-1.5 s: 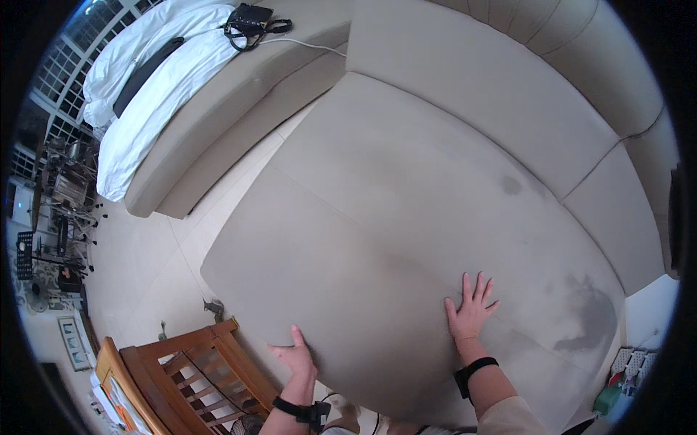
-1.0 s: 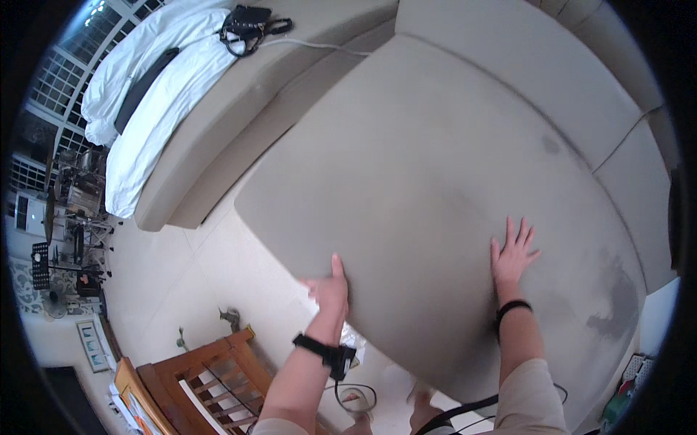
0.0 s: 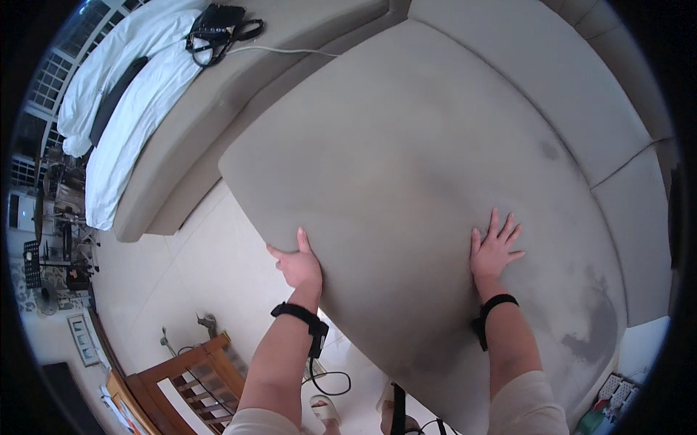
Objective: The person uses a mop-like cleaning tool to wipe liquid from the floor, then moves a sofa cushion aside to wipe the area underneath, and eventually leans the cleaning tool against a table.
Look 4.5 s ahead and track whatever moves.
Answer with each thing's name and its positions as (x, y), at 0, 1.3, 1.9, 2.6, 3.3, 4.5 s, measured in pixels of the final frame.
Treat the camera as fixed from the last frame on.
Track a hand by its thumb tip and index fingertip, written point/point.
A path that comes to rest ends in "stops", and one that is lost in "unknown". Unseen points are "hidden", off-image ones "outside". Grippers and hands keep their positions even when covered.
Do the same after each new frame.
large beige sofa section with stained seat: (479, 185) (507, 199) (507, 199) (507, 199) (507, 199) (489, 218)
left hand: (301, 228)/(266, 245) (334, 391)/(331, 381) (347, 391)/(339, 383) (416, 369)/(387, 364) (430, 403)/(400, 416) (666, 200)/(658, 176)

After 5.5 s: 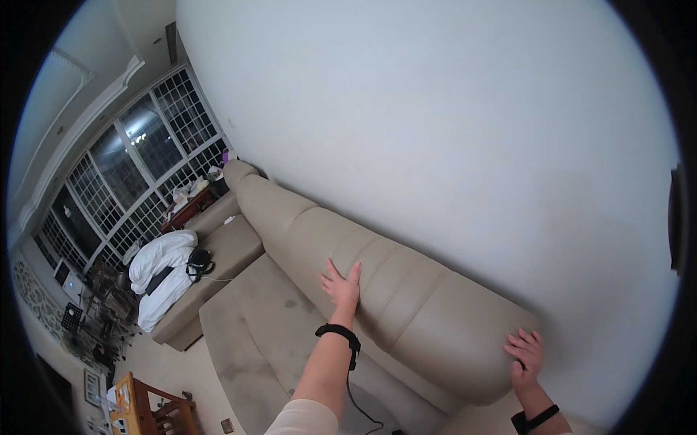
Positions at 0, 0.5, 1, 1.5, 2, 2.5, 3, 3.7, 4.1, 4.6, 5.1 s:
large beige sofa section with stained seat: (300, 343) (292, 361) (296, 355) (284, 355) (284, 337) (288, 331) (296, 330) stops
left hand: (360, 266)/(328, 261) (364, 272)/(334, 268) (320, 378)/(301, 376) (403, 282)/(368, 262) (370, 269)/(342, 262) (392, 277)/(362, 271) (302, 402)/(292, 393) outside unknown
right hand: (514, 359)/(509, 351) (511, 365)/(507, 363) (492, 342)/(486, 337) (487, 345)/(484, 342) (447, 328)/(443, 326) (469, 338)/(463, 339) (439, 317)/(434, 314) (464, 352)/(465, 339) (475, 413)/(478, 406) outside/(494, 431) (330, 402)/(334, 394)

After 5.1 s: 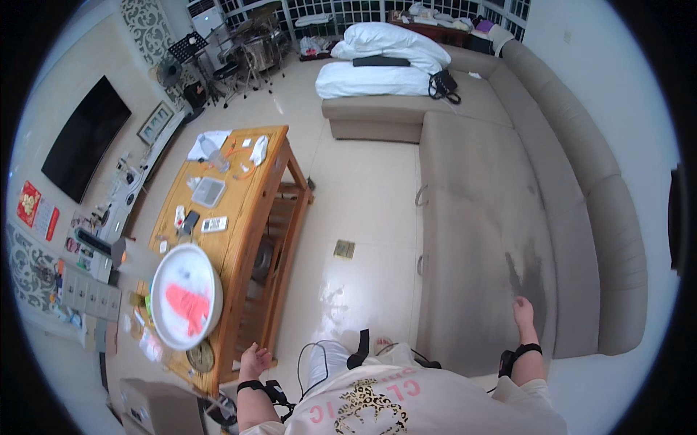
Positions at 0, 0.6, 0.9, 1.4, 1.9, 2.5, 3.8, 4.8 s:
left hand: (254, 344)/(259, 346) (293, 203)/(294, 207) (297, 179)/(298, 185) (319, 130)/(319, 136) (372, 109)/(370, 114) (416, 107)/(414, 112) (432, 110)/(429, 112) (492, 191)/(488, 196)
right hand: (516, 303)/(518, 298) (465, 386)/(465, 387) (470, 366)/(471, 369) (477, 233)/(481, 237) (401, 318)/(398, 321) (456, 190)/(457, 197) (376, 206)/(371, 211) (343, 268)/(342, 275)

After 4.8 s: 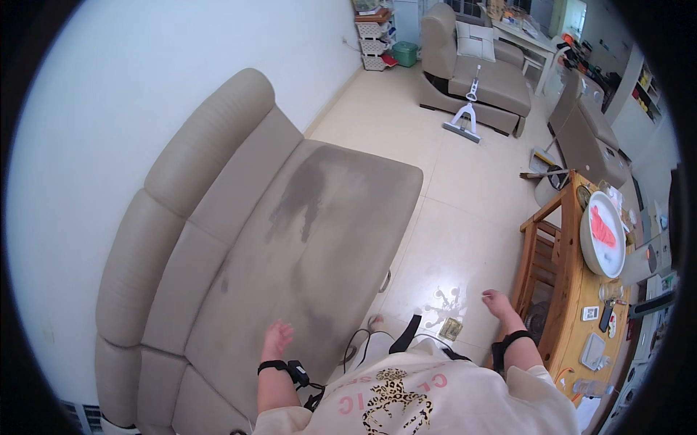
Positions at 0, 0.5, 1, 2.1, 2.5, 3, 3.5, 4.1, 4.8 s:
white sponge mop: (472, 98) (472, 98) (472, 98) (472, 98) (472, 98) (472, 98) (472, 98) (472, 98) (478, 130)
left hand: (278, 322)/(281, 322) (292, 259)/(295, 262) (302, 236)/(302, 244) (345, 185)/(345, 190) (358, 166)/(358, 171) (355, 190)/(358, 195) (368, 147)/(367, 154) (371, 164)/(370, 174) (420, 184)/(416, 198)
right hand: (485, 298)/(485, 293) (523, 317)/(524, 322) (526, 275)/(525, 281) (538, 265)/(536, 268) (533, 257)/(530, 262) (527, 182)/(526, 182) (513, 159)/(513, 160) (481, 98)/(479, 92) (496, 125)/(497, 127)

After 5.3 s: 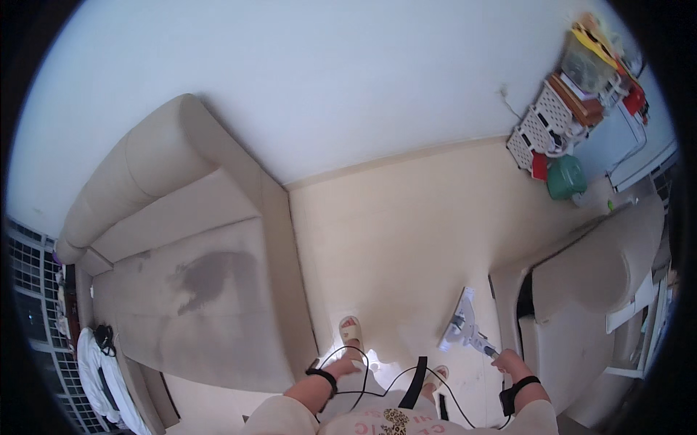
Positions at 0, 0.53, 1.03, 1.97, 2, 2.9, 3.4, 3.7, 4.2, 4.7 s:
white sponge mop: (473, 337) (342, 210) (331, 215) (472, 386) (477, 388) (349, 235) (357, 255) (379, 319) (425, 368) (418, 393)
left hand: (363, 371)/(361, 363) (365, 401)/(352, 379) (354, 402)/(348, 384) (362, 424)/(350, 400) (364, 425)/(352, 401) (372, 434)/(358, 418) (383, 431)/(372, 416) (379, 431)/(373, 419) outside/(368, 431) outside
right hand: (493, 365)/(499, 368) (371, 257)/(374, 269) (344, 259)/(346, 274) (484, 429)/outside (488, 430)/outside (372, 271)/(376, 286) (385, 297)/(388, 310) (414, 360)/(419, 368) (465, 392)/(472, 396) (470, 410)/(478, 413)

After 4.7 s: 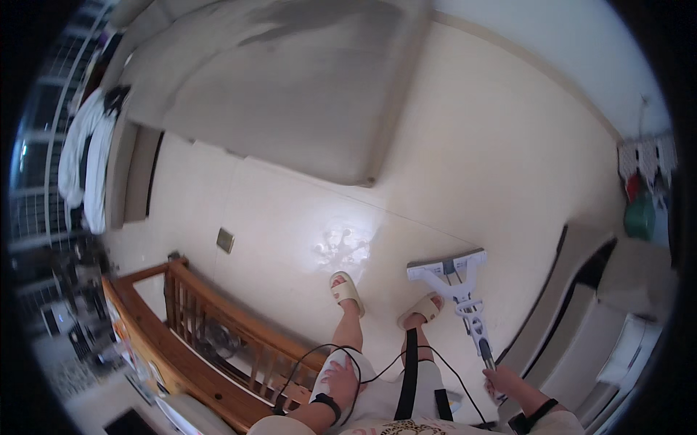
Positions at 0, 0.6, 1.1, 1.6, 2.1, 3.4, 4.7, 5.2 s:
white sponge mop: (468, 308) (255, 214) (251, 189) (374, 242) (468, 291) (258, 259) (408, 281) (286, 281)
left hand: (364, 383)/(346, 358) (402, 378)/(376, 361) (409, 382)/(383, 366) (414, 379)/(388, 364) (406, 387)/(378, 372) (420, 378)/(388, 366) (449, 400)/(419, 395) (457, 397)/(427, 393)
right hand: (484, 373)/(487, 384) (302, 243)/(320, 252) (294, 206)/(308, 212) (432, 272)/(443, 275) (516, 329)/(523, 333) (303, 282)/(319, 284) (472, 302)/(482, 298) (335, 293)/(353, 295)

